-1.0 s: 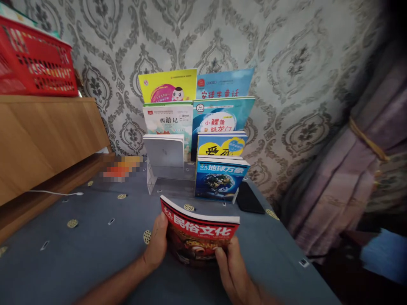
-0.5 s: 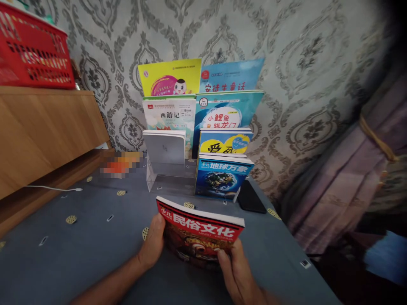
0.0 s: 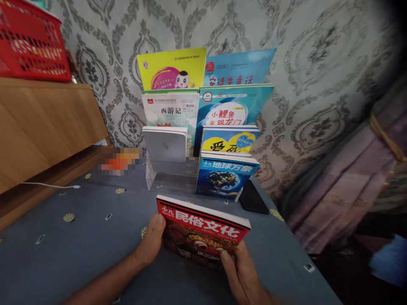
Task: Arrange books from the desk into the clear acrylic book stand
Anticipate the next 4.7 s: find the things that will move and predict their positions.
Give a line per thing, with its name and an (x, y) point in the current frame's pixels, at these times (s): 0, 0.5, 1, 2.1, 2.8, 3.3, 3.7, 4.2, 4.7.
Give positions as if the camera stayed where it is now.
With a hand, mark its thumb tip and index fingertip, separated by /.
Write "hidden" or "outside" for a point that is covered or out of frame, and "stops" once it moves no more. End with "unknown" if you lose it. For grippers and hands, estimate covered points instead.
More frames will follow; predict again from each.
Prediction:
red folk culture book: (200, 236) (198, 226) (177, 205) (153, 193) (159, 163) (164, 146) (166, 144) (172, 143) (168, 147)
left hand: (161, 214)/(173, 215) (169, 226)/(177, 217) (152, 206)/(154, 208) (146, 185)/(148, 186) (145, 167)/(147, 164) (146, 152)/(148, 147) (147, 151)/(150, 146) (149, 150)/(153, 147) (147, 152)/(149, 145)
right hand: (222, 257)/(215, 232) (224, 234)/(217, 240) (200, 218)/(193, 216) (180, 197)/(171, 190) (186, 167)/(179, 161) (188, 152)/(183, 152) (184, 157)/(183, 140) (184, 159)/(190, 137) (182, 163)/(185, 143)

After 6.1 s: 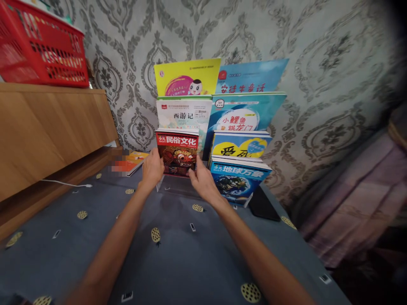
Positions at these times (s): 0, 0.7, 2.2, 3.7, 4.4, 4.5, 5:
orange storybook: (130, 162) (130, 162) (130, 162) (128, 162) (128, 163) (127, 164) (130, 180)
left hand: (159, 158)/(161, 154) (160, 151)/(157, 135) (156, 141)/(157, 128) (133, 171)/(130, 167) (130, 173)/(130, 170) (127, 174)/(129, 172) (128, 177)/(125, 177)
right hand: (190, 169)/(193, 151) (190, 169)/(194, 151) (186, 164)/(195, 147) (183, 234)/(174, 213) (183, 235)/(173, 216) (182, 235)/(173, 217) (181, 234)/(174, 221)

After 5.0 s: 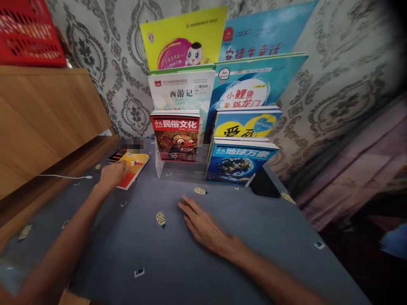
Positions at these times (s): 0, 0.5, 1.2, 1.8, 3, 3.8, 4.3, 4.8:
orange storybook: (130, 169) (129, 173) (132, 190) (155, 214) (196, 234) (197, 236) (198, 249) (201, 278)
left hand: (128, 167)/(124, 167) (123, 166)/(120, 163) (134, 170)/(135, 169) (141, 191)/(136, 191) (181, 212)/(187, 203) (186, 229)/(187, 212) (196, 304)/(203, 239) (199, 276)/(207, 242)
right hand: (185, 217)/(177, 205) (185, 218)/(177, 210) (185, 218)/(177, 212) (191, 215)/(179, 208) (209, 230)/(204, 208) (215, 226)/(205, 209) (219, 236)/(209, 220) (232, 299)/(227, 264)

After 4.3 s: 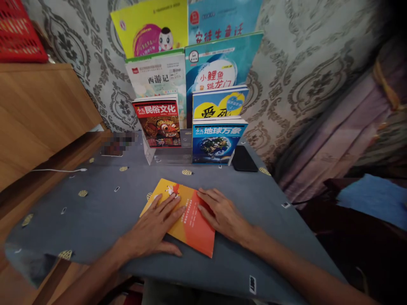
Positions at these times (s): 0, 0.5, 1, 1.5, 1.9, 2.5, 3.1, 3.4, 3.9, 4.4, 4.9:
orange storybook: (182, 216) (183, 235) (171, 217) (172, 210) (173, 211) (174, 215) (174, 216) (170, 204) (173, 204) (173, 204) (169, 205)
left hand: (180, 256)/(186, 207) (181, 234)/(190, 210) (172, 176)/(169, 175) (200, 218)/(193, 200) (198, 212)/(192, 201) (197, 208)/(191, 206) (162, 271)/(176, 219) (176, 241)/(179, 210) (181, 239)/(178, 213) (181, 239)/(179, 213) (157, 207)/(153, 192)
right hand: (200, 204)/(193, 193) (207, 247)/(205, 223) (184, 282)/(176, 257) (211, 181)/(204, 177) (218, 182)/(210, 178) (227, 178)/(216, 174) (207, 197)/(200, 195) (188, 186)/(181, 178) (192, 200)/(182, 196) (196, 227)/(188, 229) (190, 255)/(183, 236)

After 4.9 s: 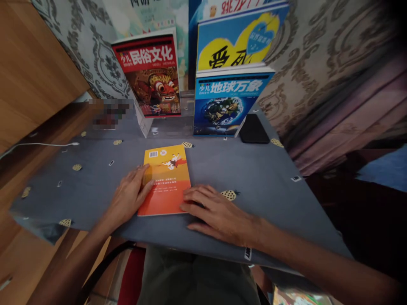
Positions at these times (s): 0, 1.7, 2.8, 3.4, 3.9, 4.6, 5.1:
orange storybook: (165, 179) (175, 160) (171, 181) (170, 173) (169, 173) (168, 176) (172, 173)
left hand: (153, 181)/(149, 166) (135, 125)/(155, 129) (190, 186)/(189, 161) (198, 177)/(192, 166) (198, 174)/(192, 167) (148, 183)/(147, 176) (196, 204)/(190, 180)
right hand: (186, 227)/(180, 209) (203, 135)/(200, 138) (211, 149)/(205, 150) (219, 147)/(209, 151) (224, 150)/(209, 155) (196, 155)/(188, 153) (186, 153)/(178, 149)

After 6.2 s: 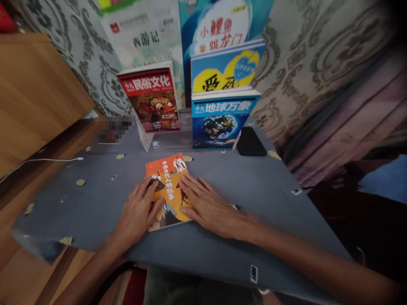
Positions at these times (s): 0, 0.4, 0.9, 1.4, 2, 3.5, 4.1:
orange storybook: (169, 191) (175, 191) (171, 191) (173, 188) (159, 178) (159, 170) (156, 132)
left hand: (161, 198)/(160, 184) (159, 179)/(154, 168) (148, 160)/(149, 161) (154, 155)/(159, 164) (137, 145)/(142, 149) (136, 169)/(143, 166) (143, 131)/(143, 126)
right hand: (180, 209)/(176, 186) (168, 169)/(172, 155) (169, 166)/(174, 154) (170, 159)/(178, 146) (167, 150)/(170, 149) (181, 169)/(180, 172) (175, 131)/(173, 132)

